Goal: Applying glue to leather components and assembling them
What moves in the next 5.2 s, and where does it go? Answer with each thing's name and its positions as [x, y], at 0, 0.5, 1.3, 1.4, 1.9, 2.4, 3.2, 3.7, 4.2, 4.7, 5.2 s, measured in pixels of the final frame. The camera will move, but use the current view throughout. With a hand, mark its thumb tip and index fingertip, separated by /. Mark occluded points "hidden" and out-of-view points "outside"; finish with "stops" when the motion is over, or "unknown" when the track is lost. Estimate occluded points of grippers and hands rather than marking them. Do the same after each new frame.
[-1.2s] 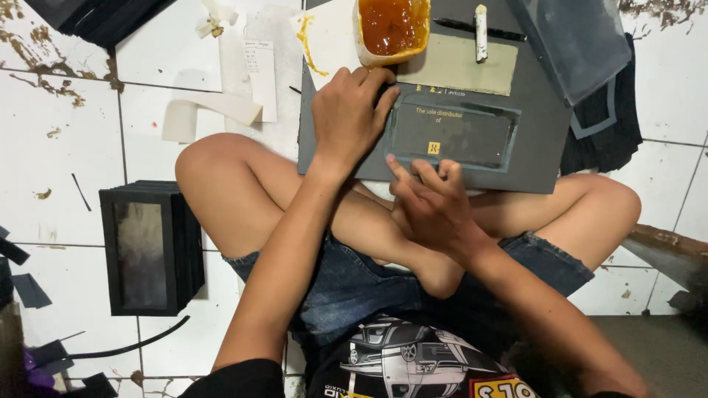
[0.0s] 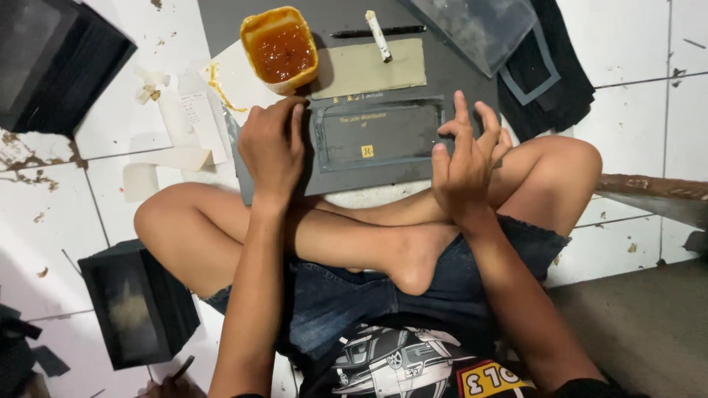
black rectangular leather frame with clear window: [378, 134] [378, 134] [378, 134] [378, 134] [378, 134] [378, 134] [423, 117] [374, 131] stops
left hand: [302, 105]/[302, 105] [331, 151]/[322, 123] [387, 140]/[421, 92] [411, 124]/[447, 78] [432, 115]/[442, 80] [320, 163]/[312, 134] [370, 147]/[378, 137] [289, 182]/[300, 159] [331, 172]/[314, 126] [304, 148]/[285, 107] [301, 123]/[293, 118]
right hand: [440, 140]/[441, 134] [371, 193]/[369, 180] [438, 153]/[437, 149] [440, 142]/[439, 139] [429, 192]/[442, 158] [464, 169]/[473, 152] [460, 124]/[488, 81] [447, 160]/[443, 132] [396, 184]/[393, 149] [387, 175]/[388, 150] [339, 195]/[322, 172]

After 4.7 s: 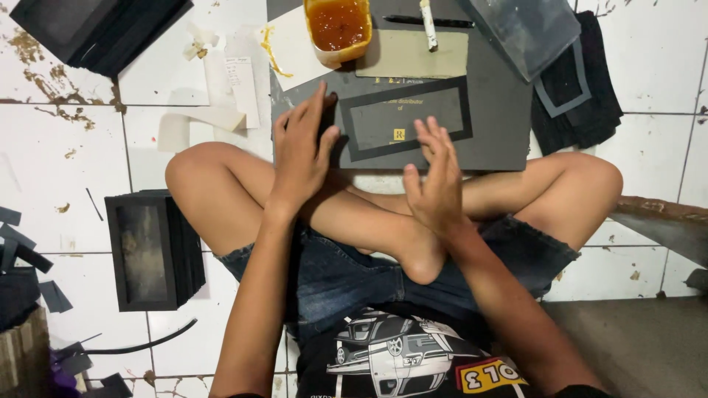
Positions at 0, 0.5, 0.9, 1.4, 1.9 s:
left hand: [336, 125]/[325, 82] [337, 101]/[330, 95] [340, 101]/[333, 93] [347, 105]/[338, 99] [418, 111]/[448, 88]
right hand: [411, 163]/[417, 138] [362, 176]/[350, 151] [359, 147]/[355, 126] [451, 115]/[456, 108] [466, 122]/[469, 113]

